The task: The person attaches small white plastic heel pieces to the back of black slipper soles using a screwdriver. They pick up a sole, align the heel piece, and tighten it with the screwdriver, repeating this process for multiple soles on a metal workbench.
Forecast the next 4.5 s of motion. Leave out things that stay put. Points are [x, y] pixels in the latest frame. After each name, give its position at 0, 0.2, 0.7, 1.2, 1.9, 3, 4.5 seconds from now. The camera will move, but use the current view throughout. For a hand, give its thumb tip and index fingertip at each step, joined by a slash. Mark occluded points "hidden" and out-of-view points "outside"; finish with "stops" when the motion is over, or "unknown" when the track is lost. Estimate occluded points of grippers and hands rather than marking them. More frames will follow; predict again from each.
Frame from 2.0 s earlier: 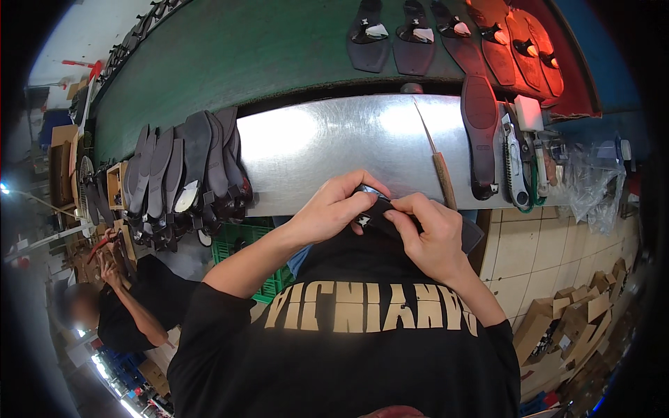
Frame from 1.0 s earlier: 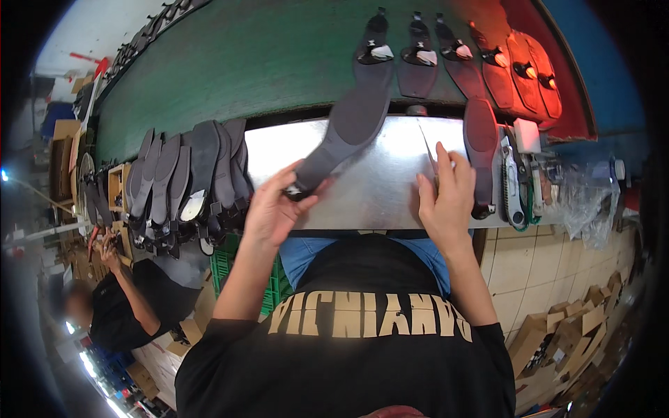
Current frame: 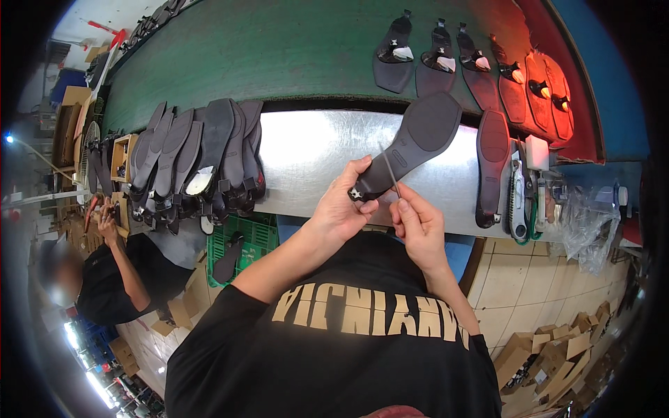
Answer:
black slipper sole with heel: [410, 146] [420, 145] [422, 170] [425, 178] [356, 115] [516, 162] [511, 165]
wooden-handled screwdriver: [400, 199] [384, 212] [392, 215] [382, 221] [386, 208] [521, 225] [441, 177]
black slipper sole: [394, 65] [394, 65] [394, 65] [394, 65] [394, 65] [394, 65] [452, 197]
black and white heel piece: [397, 52] [397, 52] [397, 52] [397, 52] [397, 52] [397, 52] [397, 188]
left hand: [362, 157]/[370, 168] [340, 140]/[370, 161] [307, 148]/[370, 174] [297, 141]/[365, 170] [329, 129]/[368, 160] [383, 57]/[364, 38] [384, 190]/[391, 166]
right hand: [400, 206]/[393, 183] [389, 214]/[386, 182] [398, 213]/[388, 199] [385, 232]/[379, 224] [387, 214]/[387, 211] [513, 213]/[520, 208] [429, 218]/[461, 208]

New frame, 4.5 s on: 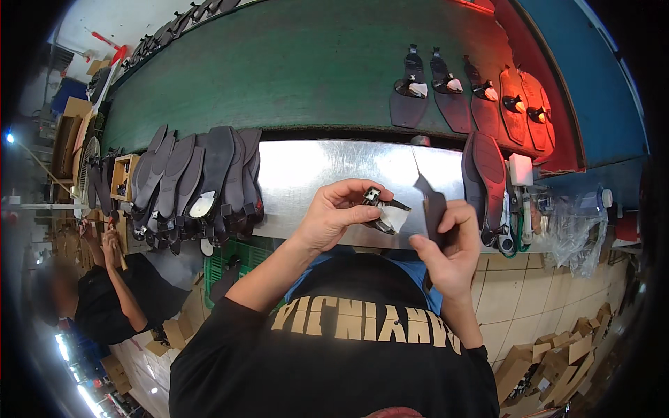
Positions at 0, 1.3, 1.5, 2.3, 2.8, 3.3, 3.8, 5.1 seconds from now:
black slipper sole: [436, 217] [412, 240] [412, 242] [412, 249] [412, 245] [406, 247] [404, 248] [393, 249]
black and white heel piece: [385, 211] [378, 218] [379, 220] [388, 234] [389, 220] [386, 221] [388, 220] [376, 239]
left hand: [374, 213]/[380, 191] [371, 229]/[379, 202] [370, 234]/[381, 206] [364, 235]/[388, 217] [368, 221]/[390, 202] [373, 226]/[390, 207] [375, 225]/[392, 207] [381, 235]/[389, 233]
right hand: [415, 237]/[444, 226] [405, 249]/[409, 221] [404, 249]/[408, 221] [402, 249]/[406, 221] [402, 241]/[400, 231] [391, 252]/[394, 235] [391, 250]/[397, 239] [398, 244]/[404, 243]

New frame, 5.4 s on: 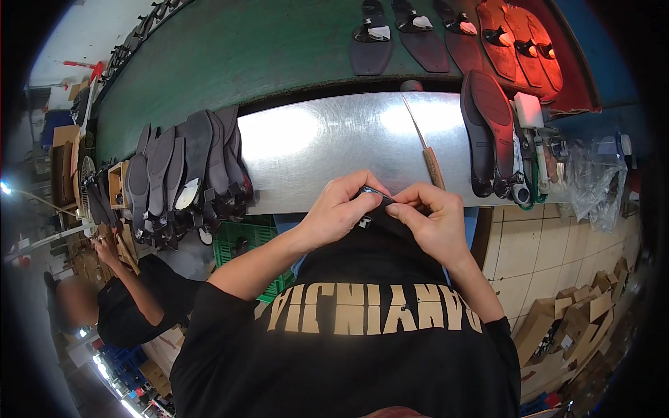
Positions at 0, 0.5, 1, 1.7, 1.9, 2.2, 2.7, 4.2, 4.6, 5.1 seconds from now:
wooden-handled screwdriver: [426, 148] [426, 148] [429, 192] [387, 171] [390, 181] [373, 192] [374, 190] [376, 159] [395, 158] [531, 157]
black slipper sole: [387, 211] [333, 97] [371, 99] [399, 122] [396, 136] [399, 144] [390, 153] [374, 113] [397, 107] [515, 126]
black and white heel piece: [369, 206] [284, 165] [324, 163] [343, 178] [338, 174] [333, 171] [320, 171] [358, 155] [374, 160] [514, 164]
left hand: [374, 197]/[381, 198] [277, 146]/[293, 130] [318, 138]/[336, 138] [340, 139]/[355, 149] [311, 129]/[351, 148] [287, 134]/[352, 156] [259, 145]/[341, 154] [335, 120]/[363, 140] [367, 126]/[384, 142] [338, 52]/[330, 42]
right hand: [394, 206]/[398, 204] [438, 140]/[447, 113] [430, 170]/[424, 146] [390, 185]/[381, 158] [388, 190]/[378, 159] [378, 195]/[366, 166] [379, 195]/[372, 187] [359, 178]/[361, 145] [368, 168]/[369, 148] [514, 167]/[517, 148]

